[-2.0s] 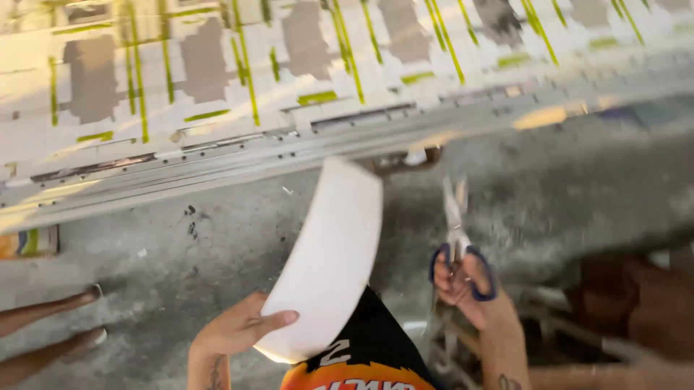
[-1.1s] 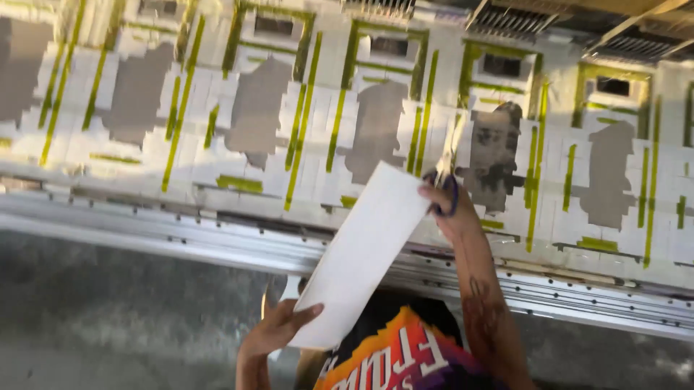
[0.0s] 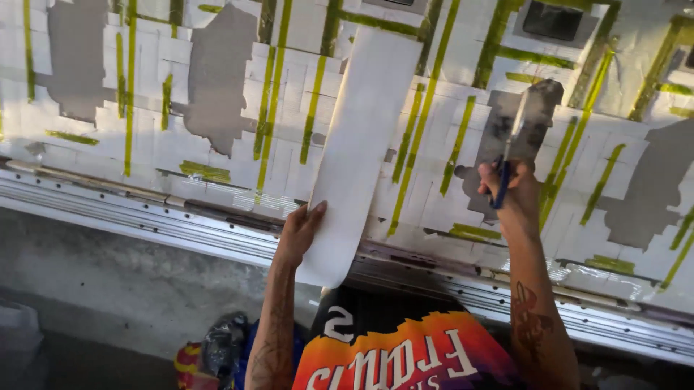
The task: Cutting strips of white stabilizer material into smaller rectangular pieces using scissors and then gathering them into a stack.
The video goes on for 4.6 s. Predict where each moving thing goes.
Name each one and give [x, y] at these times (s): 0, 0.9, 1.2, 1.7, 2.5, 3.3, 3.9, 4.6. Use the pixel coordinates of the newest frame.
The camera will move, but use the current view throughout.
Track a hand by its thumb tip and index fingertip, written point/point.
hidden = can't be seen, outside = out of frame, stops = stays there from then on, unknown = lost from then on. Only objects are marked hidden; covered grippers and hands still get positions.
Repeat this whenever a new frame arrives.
blue-handled scissors: [506, 160] [401, 203] [392, 207] [387, 265] [388, 311] [363, 339] [361, 345] [419, 245]
long white stabilizer strip: [358, 157] [347, 158] [343, 161] [345, 200] [353, 274] [336, 319] [316, 341] [334, 289]
left hand: [331, 199]/[334, 216] [316, 199]/[318, 215] [312, 206]/[313, 224] [304, 268]/[312, 279] [319, 324]/[326, 331] [314, 324]/[321, 333] [304, 350]/[312, 358] [333, 270]/[334, 260]
right hand: [482, 160]/[494, 164] [394, 217]/[419, 217] [389, 223]/[415, 221] [386, 290]/[409, 285] [381, 333]/[405, 330] [354, 363]/[369, 361] [339, 352]/[348, 353] [391, 252]/[404, 258]

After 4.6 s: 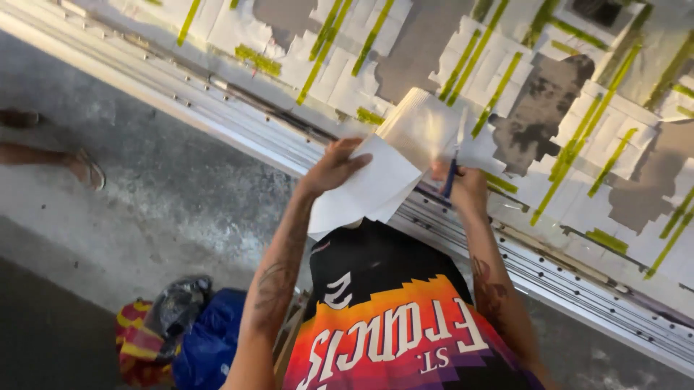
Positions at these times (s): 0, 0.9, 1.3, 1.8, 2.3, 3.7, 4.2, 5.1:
blue-handled scissors: [453, 165] [469, 161] [641, 83] outside [511, 65] [440, 130] [435, 163] [387, 219]
long white stabilizer strip: [363, 190] [374, 165] [467, 118] [392, 85] [396, 87] [399, 92] [399, 101] [352, 179]
white rectangular stabilizer piece: [423, 128] [474, 156] stops
left hand: [371, 164]/[369, 164] [353, 146]/[356, 175] [350, 224]/[349, 220] [343, 149]/[343, 162] [353, 131]/[355, 143] [356, 136]/[354, 146] [350, 154]/[349, 166] [306, 225]/[311, 229]
right hand: [425, 166]/[434, 179] [436, 173]/[450, 165] [559, 73]/[588, 81] outside/[468, 0] [497, 66]/[500, 93] [429, 137]/[450, 151] [425, 179]/[443, 182] [373, 239]/[388, 236]

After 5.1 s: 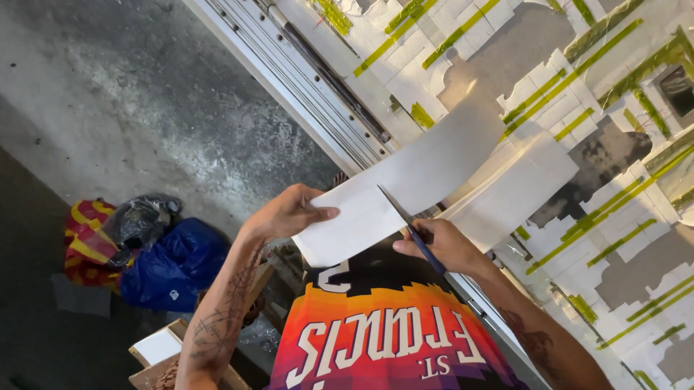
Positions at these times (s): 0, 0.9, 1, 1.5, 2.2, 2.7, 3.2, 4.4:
blue-handled scissors: [414, 232] [410, 234] [408, 234] [388, 210] [482, 169] [555, 219] [592, 191] [521, 181]
long white stabilizer strip: [401, 184] [377, 208] [374, 206] [338, 227] [430, 172] [423, 178] [485, 184] [482, 90]
white rectangular stabilizer piece: hidden hidden hidden [450, 149] [474, 119] [517, 190] stops
left hand: [338, 214]/[339, 218] [348, 220]/[338, 228] [348, 219]/[338, 226] [340, 220]/[336, 223] [444, 174]/[440, 162] [409, 180]/[407, 186] [442, 192]/[453, 175] [435, 112]/[420, 124]
right hand: [395, 247]/[408, 248] [382, 242]/[394, 239] [384, 240]/[398, 246] [372, 226]/[385, 232] [466, 174]/[465, 182] [541, 224]/[547, 231] [540, 180]/[559, 178] [512, 184]/[520, 199]

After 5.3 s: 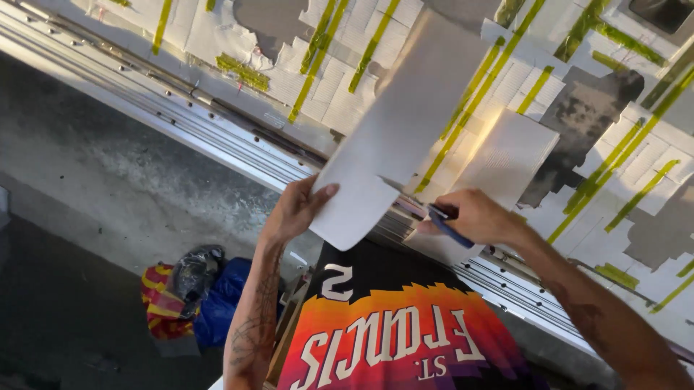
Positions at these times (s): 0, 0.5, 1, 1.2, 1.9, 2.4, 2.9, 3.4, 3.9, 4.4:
blue-handled scissors: [432, 213] [395, 249] [387, 271] [389, 272] [361, 288] [366, 294] [361, 281] [368, 266] [426, 198] [459, 203]
long white stabilizer strip: [390, 135] [340, 214] [344, 244] [334, 247] [315, 264] [316, 273] [319, 270] [314, 268] [346, 207] [369, 230]
white rectangular stabilizer piece: hidden hidden hidden hidden hidden hidden hidden [400, 178] [404, 146] [422, 160]
left hand: [341, 186]/[342, 198] [293, 243]/[303, 238] [305, 269]/[301, 280] [299, 268]/[295, 281] [288, 271]/[287, 282] [292, 275]/[291, 287] [300, 269]/[296, 286] [313, 249]/[315, 255] [343, 193]/[340, 182] [353, 214]/[359, 215]
right hand: [418, 232]/[442, 235] [386, 267]/[397, 270] [369, 293]/[384, 289] [374, 290]/[388, 293] [331, 301]/[345, 296] [335, 300]/[344, 292] [336, 285]/[343, 286] [345, 263]/[352, 269] [411, 207]/[419, 220] [423, 206]/[433, 213]

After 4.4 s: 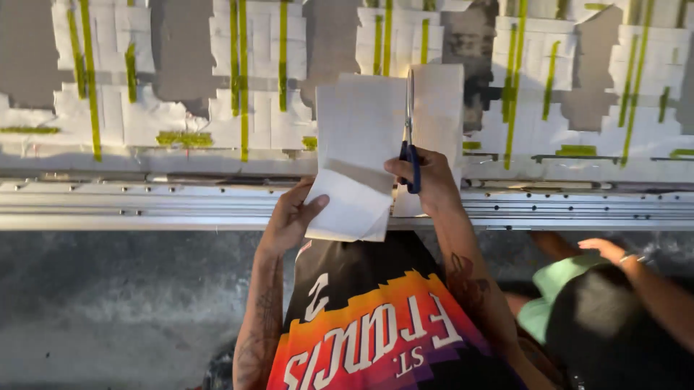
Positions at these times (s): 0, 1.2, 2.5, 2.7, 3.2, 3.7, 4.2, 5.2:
blue-handled scissors: [409, 146] outside outside [409, 102] [380, 125] [381, 164] [366, 217] [362, 225]
long white stabilizer strip: [349, 204] [359, 96] [323, 96] [323, 89] [326, 93] [320, 130] [294, 200] [310, 216]
white rectangular stabilizer piece: [360, 125] [424, 130] stops
left hand: [328, 196]/[335, 197] [319, 206]/[323, 212] [301, 162]/[308, 174] [303, 155]/[307, 173] [308, 151]/[309, 169] [285, 188]/[292, 205] [261, 243]/[270, 257] [276, 251]/[279, 271]
right hand: [383, 164]/[394, 166] [391, 1]/[402, 3] outside [405, 108]/[418, 122] [376, 138]/[403, 136] [382, 188]/[402, 178] [362, 241]/[378, 234] [356, 245]/[373, 244]

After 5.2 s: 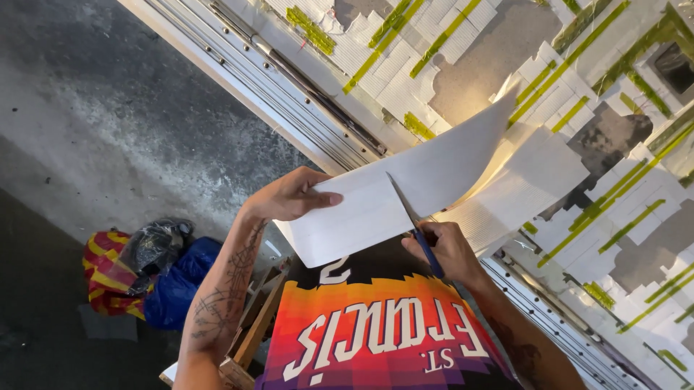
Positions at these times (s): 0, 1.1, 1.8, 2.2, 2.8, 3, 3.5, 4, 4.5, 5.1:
blue-handled scissors: [418, 230] [411, 240] [406, 239] [405, 227] [425, 225] [413, 210] [396, 203] [369, 199] [455, 170] [548, 226]
long white stabilizer strip: [396, 193] [389, 194] [381, 194] [378, 152] [385, 189] [396, 195] [384, 185] [315, 208] [394, 166] [445, 193]
white rectangular stabilizer piece: hidden hidden hidden hidden hidden hidden hidden [431, 140] [466, 123] [515, 203]
left hand: [345, 200]/[331, 217] [343, 204]/[320, 223] [328, 202]/[312, 219] [330, 169]/[311, 189] [350, 193]/[330, 210] [349, 199]/[330, 216] [339, 192]/[315, 210] [320, 194]/[311, 205] [406, 153]/[406, 148] [431, 182]/[423, 193]
right hand: [400, 242]/[413, 251] [388, 238]/[395, 207] [380, 235]/[386, 217] [399, 233]/[391, 243] [422, 241]/[425, 257] [400, 223]/[413, 238] [380, 206]/[392, 226] [357, 201]/[374, 223] [449, 167]/[444, 175] [534, 227]/[538, 234]

